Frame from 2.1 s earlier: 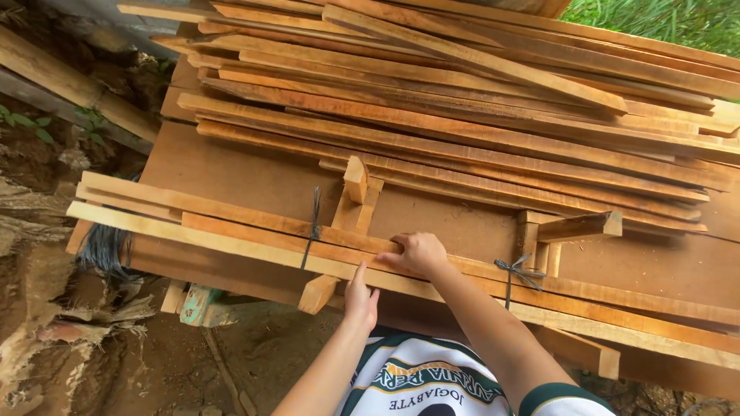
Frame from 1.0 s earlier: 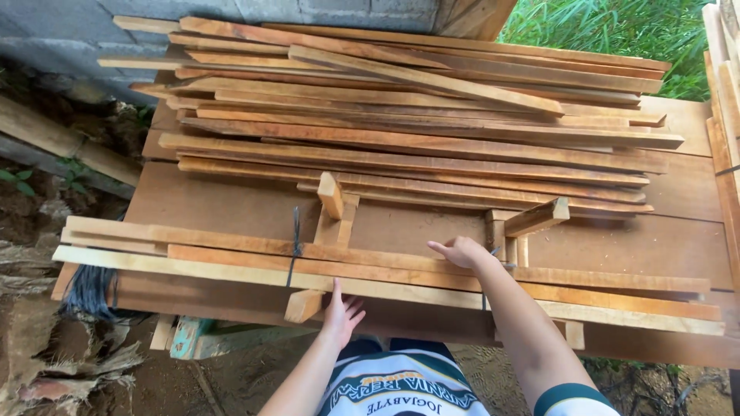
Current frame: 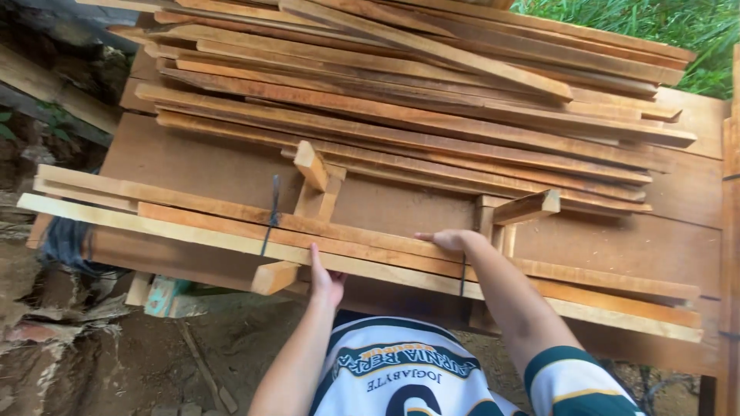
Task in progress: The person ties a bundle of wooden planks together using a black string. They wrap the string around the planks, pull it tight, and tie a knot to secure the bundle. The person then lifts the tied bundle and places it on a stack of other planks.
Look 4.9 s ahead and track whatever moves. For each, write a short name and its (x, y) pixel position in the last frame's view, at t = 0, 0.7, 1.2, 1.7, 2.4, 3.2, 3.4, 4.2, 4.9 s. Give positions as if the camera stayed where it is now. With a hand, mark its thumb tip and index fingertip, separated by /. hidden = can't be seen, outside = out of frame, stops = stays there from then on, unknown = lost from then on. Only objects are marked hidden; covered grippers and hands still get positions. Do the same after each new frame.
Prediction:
tied bundle of wooden planks: (364, 253) (421, 240) (564, 297) (634, 335) (647, 283) (587, 250) (584, 251) (597, 245) (614, 243)
left hand: (310, 242)/(325, 249) (349, 238)/(363, 235) (593, 287)/(555, 277) outside/(660, 304) outside/(671, 237) (656, 207)/(603, 212) (658, 206)/(604, 211) (666, 212)/(628, 211) (669, 241)/(636, 226)
right hand: (412, 239)/(436, 246) (511, 277)/(537, 279) (727, 400)/(702, 413) outside outside/(693, 378) (647, 310)/(611, 321) (638, 307)/(606, 317) (641, 295)/(617, 307) (625, 307)/(670, 296)

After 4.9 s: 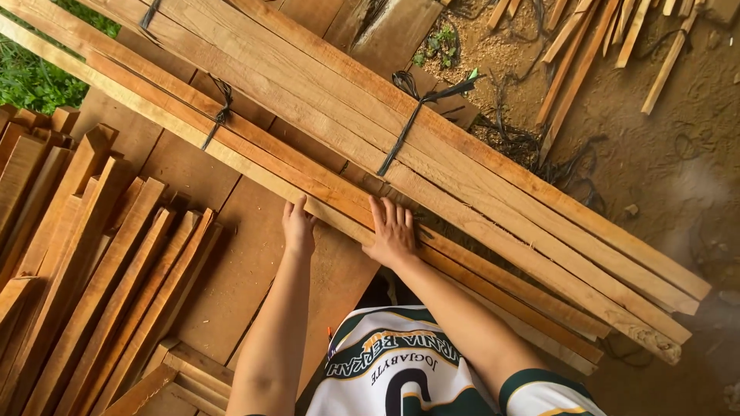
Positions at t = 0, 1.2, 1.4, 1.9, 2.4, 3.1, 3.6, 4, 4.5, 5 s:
left hand: (302, 193)/(290, 196) (324, 204)/(278, 197) (324, 211)/(280, 201) (327, 243)/(292, 228) (332, 289)/(298, 284) outside outside outside outside outside
right hand: (367, 248)/(372, 195) (361, 251)/(362, 201) (361, 256)/(365, 204) (373, 234)/(382, 205) (395, 252)/(402, 225) outside outside outside outside outside

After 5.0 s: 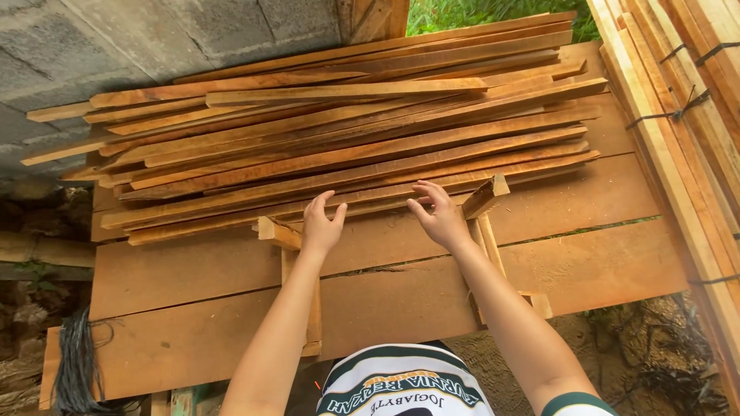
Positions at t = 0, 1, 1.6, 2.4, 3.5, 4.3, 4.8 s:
reddish wooden plank with pointed end: (361, 157) (356, 165) (379, 164) (382, 232) (393, 295) stops
left hand: (345, 208)/(333, 194) (320, 182)/(313, 169) (327, 185)/(317, 165) (337, 252)/(334, 235) (364, 305)/(353, 294) (365, 308)/(348, 302) (364, 310)/(350, 300)
right hand: (409, 204)/(412, 189) (399, 166)/(393, 149) (438, 166)/(436, 143) (427, 233)/(425, 215) (415, 293)/(424, 284) (414, 297)/(425, 287) (414, 300)/(423, 287)

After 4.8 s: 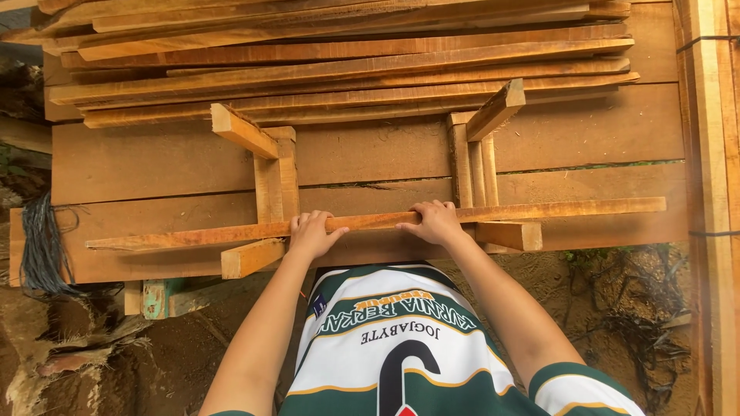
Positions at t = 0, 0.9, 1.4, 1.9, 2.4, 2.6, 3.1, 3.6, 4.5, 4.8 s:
long brown wooden plank: (349, 69) (349, 69) (349, 69) (349, 69) (349, 69) (349, 69) (340, 58) (345, 33) (384, 170) (383, 178)
left hand: (344, 229)/(331, 218) (343, 226)/(332, 208) (341, 227)/(333, 213) (357, 220)/(344, 211) (354, 213)/(348, 220) (357, 218)/(347, 223) (320, 106)/(310, 86) (319, 80)/(314, 61) (349, 198)/(346, 179) (353, 195)/(350, 180)
right hand: (399, 225)/(411, 214) (393, 224)/(401, 205) (392, 219)/(411, 214) (389, 217)/(408, 212) (390, 204)/(409, 218) (390, 200)/(406, 208) (385, 97)/(394, 71) (381, 83)/(387, 55) (407, 191)/(411, 170) (407, 191)/(411, 175)

